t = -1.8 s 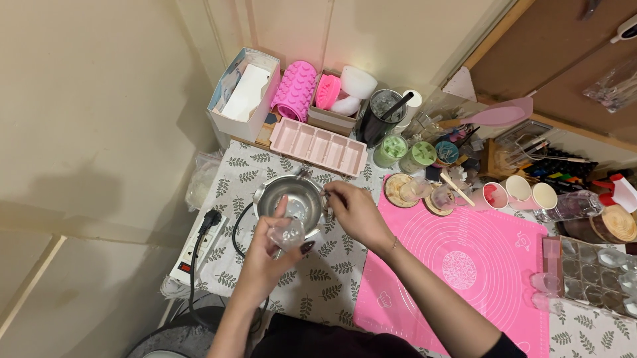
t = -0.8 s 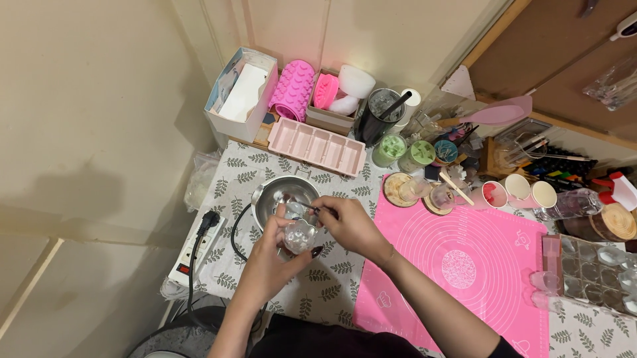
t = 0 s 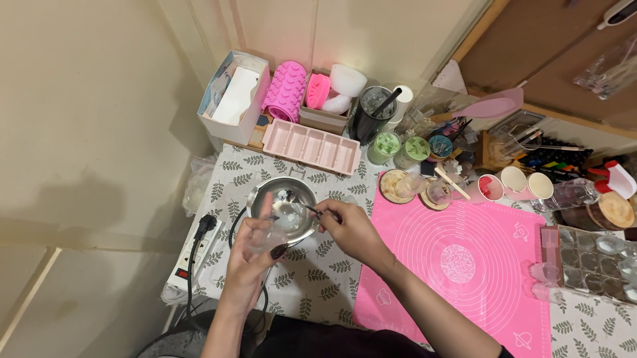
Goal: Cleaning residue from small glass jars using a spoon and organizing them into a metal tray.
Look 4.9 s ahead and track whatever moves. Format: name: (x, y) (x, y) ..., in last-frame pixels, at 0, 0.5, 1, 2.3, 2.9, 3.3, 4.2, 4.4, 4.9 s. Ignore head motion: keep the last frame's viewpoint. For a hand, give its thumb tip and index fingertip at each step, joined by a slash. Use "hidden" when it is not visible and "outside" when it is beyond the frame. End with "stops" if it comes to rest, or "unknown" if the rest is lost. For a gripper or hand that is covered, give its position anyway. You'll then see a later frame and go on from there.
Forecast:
small metal spoon: (309, 207) (318, 207) (292, 214) (323, 207) (421, 250) (549, 279) (598, 305) (593, 301) (597, 300)
small scalloped glass jar: (267, 237) (261, 223) (271, 218) (266, 238) (341, 228) (355, 223) stops
small scalloped glass jar: (542, 271) (542, 271) (542, 271) (542, 271) (542, 271) (542, 271) (547, 281) (569, 283) (547, 280)
left hand: (277, 250)/(267, 228) (278, 236)/(257, 213) (282, 224)/(268, 204) (283, 251)/(263, 218) (351, 236)/(333, 220) (425, 268)/(409, 247) (543, 283)/(536, 262) (558, 287)/(551, 260) (535, 288)/(532, 278)
right hand: (322, 215)/(312, 214) (340, 217)/(328, 211) (313, 229)/(302, 211) (340, 222)/(334, 218) (434, 273)/(427, 272) (551, 305)/(544, 298) (599, 308)/(593, 314) (597, 303)/(589, 310) (604, 300)/(594, 309)

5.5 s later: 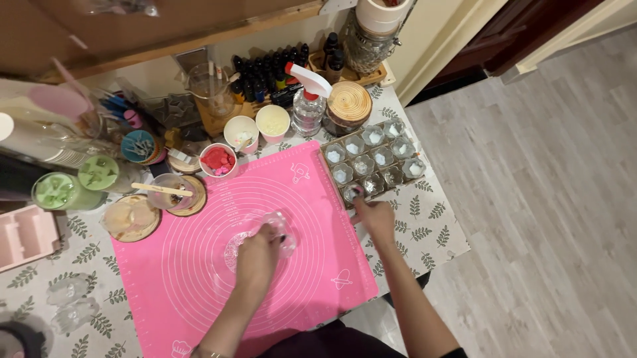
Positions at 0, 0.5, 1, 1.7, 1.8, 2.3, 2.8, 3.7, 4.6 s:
small metal spoon: (361, 197) (360, 191) (357, 192) hidden hidden hidden (146, 355) (132, 318) outside
divided tray of small glass jars: (373, 162) (375, 159) (363, 167) (293, 240) (280, 252) (210, 290) (181, 311) (145, 334) (145, 334)
small scalloped glass jar: (285, 244) (249, 263) (209, 298) outside outside outside outside outside outside
small scalloped glass jar: (274, 225) (228, 248) (179, 287) outside outside outside outside outside outside
left hand: (277, 238)/(274, 234) (238, 262)/(236, 257) (196, 295)/(193, 291) outside outside outside outside outside outside
right hand: (358, 199)/(357, 214) (352, 198)/(347, 209) (351, 206)/(342, 221) (276, 287)/(271, 291) (262, 302)/(257, 306) (174, 348)/(171, 355) outside (150, 324)/(147, 337) outside

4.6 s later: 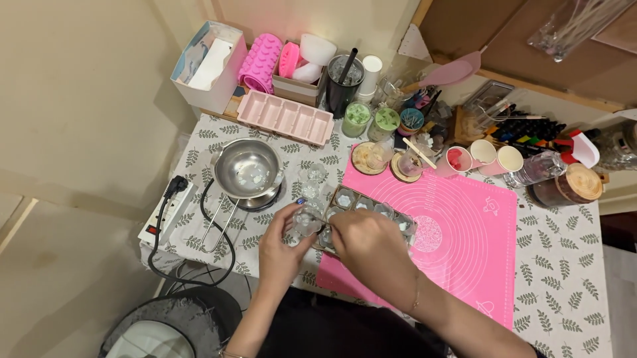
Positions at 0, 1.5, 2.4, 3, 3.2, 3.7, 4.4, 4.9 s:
small metal spoon: (320, 221) (283, 165) (249, 151) (248, 158) (251, 157) (250, 163) (250, 165) (256, 169)
small scalloped glass jar: (303, 225) (253, 192) (213, 158) (224, 168) (224, 167) (225, 165) (223, 170) (228, 174)
left hand: (316, 235)/(299, 205) (277, 207)/(254, 181) (251, 175)/(228, 163) (255, 188)/(235, 168) (255, 188)/(234, 167) (256, 187)/(234, 167) (253, 187)/(235, 167) (257, 188)/(238, 171)
right hand: (333, 230)/(337, 229) (303, 177)/(296, 176) (247, 159)/(251, 157) (245, 168)/(249, 171) (249, 167)/(253, 169) (248, 172)/(251, 167) (247, 172)/(248, 156) (254, 176)/(252, 163)

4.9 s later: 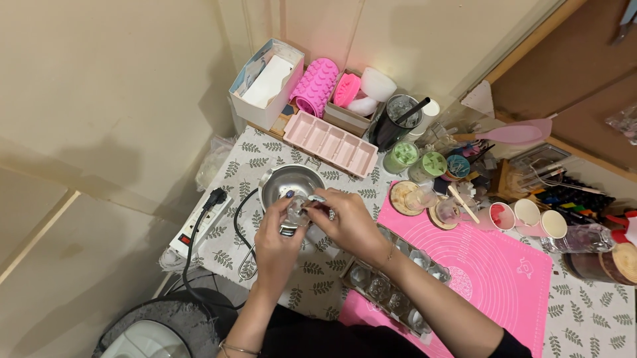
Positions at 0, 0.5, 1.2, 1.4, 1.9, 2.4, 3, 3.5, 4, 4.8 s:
small metal spoon: (313, 204) (315, 205) (309, 207) (314, 204) (335, 187) (340, 179) (386, 201) (315, 164) (314, 164) (322, 170)
small scalloped glass jar: (297, 211) (296, 212) (292, 217) (293, 219) (282, 215) (319, 271) (332, 249) stops
left hand: (305, 221)/(290, 201) (310, 221)/(294, 201) (305, 223)/(289, 208) (305, 224)/(288, 210) (294, 225)/(272, 207) (322, 278)/(312, 261) (327, 288)/(315, 247) (298, 190)/(297, 181) (296, 197)/(295, 192) (296, 198)/(297, 191)
right hand: (310, 212)/(309, 197) (312, 214)/(308, 202) (309, 215)/(310, 210) (308, 216)/(308, 214) (328, 194)/(327, 195) (335, 185)/(335, 187) (384, 206)/(382, 207) (314, 173)/(312, 172) (317, 169)/(316, 168) (325, 174)/(325, 174)

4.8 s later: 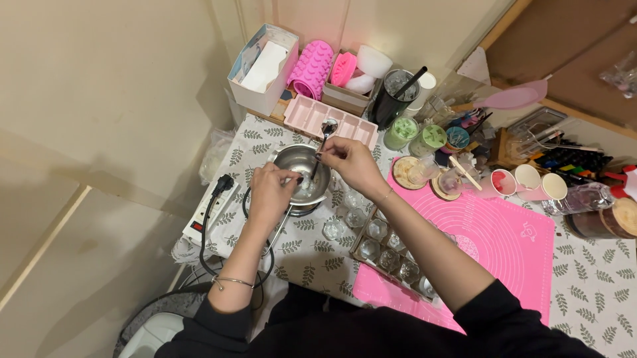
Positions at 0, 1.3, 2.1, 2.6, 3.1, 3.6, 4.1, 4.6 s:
small metal spoon: (320, 152) (319, 192) (417, 239) (419, 243) (415, 252) (422, 222) hidden hidden
small scalloped glass jar: (355, 218) (355, 218) (355, 218) (355, 218) (356, 223) (371, 212) (372, 188) (367, 186)
left hand: (296, 182)/(296, 175) (301, 176)/(289, 155) (350, 229)/(349, 219) (352, 237)/(345, 216) (351, 236)/(347, 210) (376, 227)/(357, 197) (374, 205)/(373, 170) (373, 201)/(369, 167)
right hand: (323, 157)/(323, 156) (326, 201)/(319, 205) (422, 252)/(414, 249) (428, 258)/(421, 256) (427, 260)/(420, 261) (433, 230)/(426, 228) (393, 215)/(392, 201) (386, 210)/(384, 195)

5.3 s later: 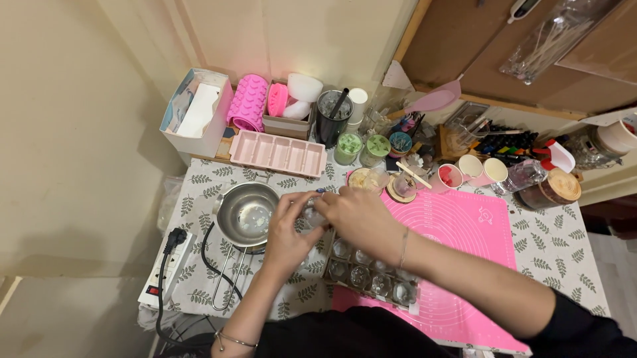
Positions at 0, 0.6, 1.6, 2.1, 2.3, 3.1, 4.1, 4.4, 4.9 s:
small metal spoon: hidden hidden (326, 210) (320, 210) (333, 205) (395, 237) (354, 214) (340, 206) (358, 208)
small scalloped glass jar: (314, 213) (314, 203) (312, 214) (305, 211) (301, 212) (319, 217) (280, 232) (305, 226) (430, 205)
left hand: (321, 228)/(316, 195) (325, 217)/(313, 184) (321, 229)/(312, 198) (317, 227)/(302, 196) (316, 222)/(298, 197) (326, 232)/(314, 198) (291, 245)/(270, 213) (311, 240)/(295, 207) (423, 223)/(416, 186)
right hand: (339, 219)/(328, 207) (336, 212)/(333, 199) (338, 221)/(330, 212) (329, 219)/(325, 215) (338, 209)/(340, 212) (401, 248)/(396, 243) (326, 210)/(325, 207) (345, 209)/(347, 197) (484, 205)/(482, 204)

